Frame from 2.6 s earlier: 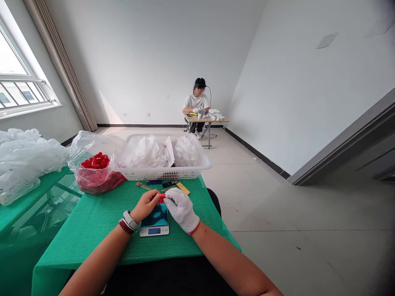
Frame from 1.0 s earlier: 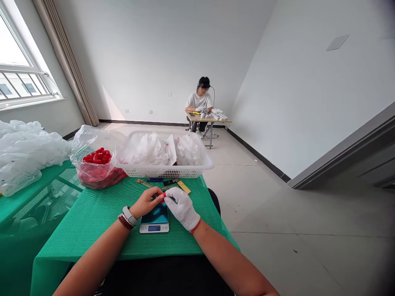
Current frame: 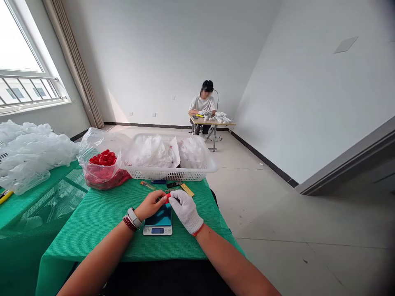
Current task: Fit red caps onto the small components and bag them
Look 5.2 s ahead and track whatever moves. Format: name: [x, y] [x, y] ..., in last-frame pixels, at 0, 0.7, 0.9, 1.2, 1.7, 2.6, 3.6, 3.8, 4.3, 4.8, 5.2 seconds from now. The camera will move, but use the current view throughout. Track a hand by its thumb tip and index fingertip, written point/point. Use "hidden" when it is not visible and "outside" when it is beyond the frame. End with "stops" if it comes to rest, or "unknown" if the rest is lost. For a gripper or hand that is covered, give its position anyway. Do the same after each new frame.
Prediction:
left hand: [168, 196]/[167, 202] [168, 198]/[167, 198] [167, 194]/[164, 203] [168, 197]/[166, 198] [165, 192]/[167, 200] [168, 196]/[165, 203] [166, 195]/[170, 193] [168, 198]/[169, 196] [169, 198]/[168, 197] [167, 198]/[172, 193] [167, 195]/[168, 201]

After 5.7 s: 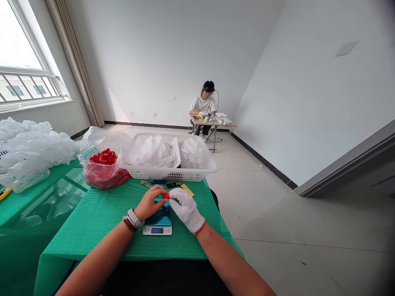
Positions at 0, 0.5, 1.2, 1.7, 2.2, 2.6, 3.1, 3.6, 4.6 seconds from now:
small red cap piece: [166, 196] [165, 196] [165, 198] [164, 196] [153, 188] [152, 188] [145, 179] [147, 185] hidden
small translucent plastic bag: hidden hidden hidden hidden hidden [146, 151] [154, 157] [163, 174] [165, 192]
left hand: [168, 199]/[169, 196] [168, 198]/[169, 197] [169, 200]/[167, 199] [163, 190]/[162, 200] [151, 183]/[152, 193] [150, 182]/[153, 192] [143, 179]/[147, 177] [140, 187]/[151, 182] [150, 183]/[165, 156]
right hand: [170, 199]/[167, 198] [169, 199]/[167, 199] [168, 200]/[165, 200] [168, 203]/[166, 205] [152, 156]/[151, 151] [141, 141]/[140, 137] [161, 142]/[160, 146] [181, 173]/[177, 174] [177, 178]/[171, 180]

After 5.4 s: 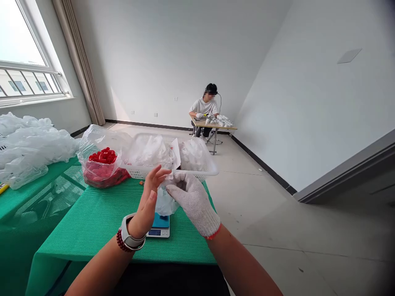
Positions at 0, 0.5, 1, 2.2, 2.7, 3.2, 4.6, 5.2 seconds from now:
small translucent plastic bag: [167, 197] [169, 197] [188, 209] [201, 150] hidden hidden hidden hidden
left hand: [154, 189]/[160, 166] [170, 198]/[167, 173] [177, 226]/[179, 229] [149, 185]/[151, 184] [148, 184]/[150, 182] [148, 185]/[151, 185] [132, 178]/[137, 187] [131, 177]/[137, 184]

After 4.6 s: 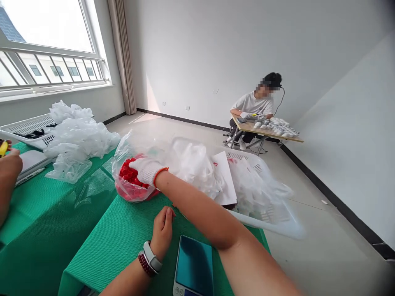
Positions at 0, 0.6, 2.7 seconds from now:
small red cap piece: hidden [149, 177] outside
right hand: [137, 179]/[132, 170] [151, 173]/[144, 164] [252, 236]/[243, 225]

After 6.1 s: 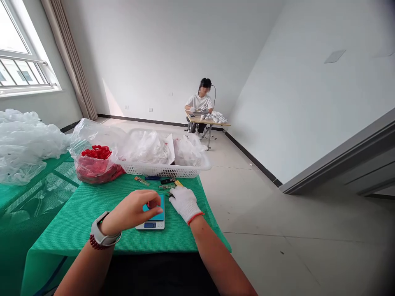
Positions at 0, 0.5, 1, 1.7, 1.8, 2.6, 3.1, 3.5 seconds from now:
small red cap piece: [151, 205] [153, 203] [152, 187] [150, 184] [150, 183] [155, 186] [158, 188] [158, 187]
gold lighter: [178, 183] [178, 183] [179, 185] [189, 177] [187, 178] [182, 187] [175, 188] [171, 190]
left hand: [159, 211]/[156, 213] [158, 209]/[154, 202] [154, 187]/[157, 187] [151, 186]/[151, 183] [151, 186]/[151, 183] [154, 188]/[155, 185] [159, 191]/[158, 189] [158, 190]/[157, 188]
right hand: [171, 197]/[172, 194] [169, 192]/[172, 191] [178, 189]/[183, 187] [188, 179]/[185, 175] [187, 180]/[184, 174] [183, 178]/[176, 181] [177, 182]/[173, 188] [171, 187]/[167, 190]

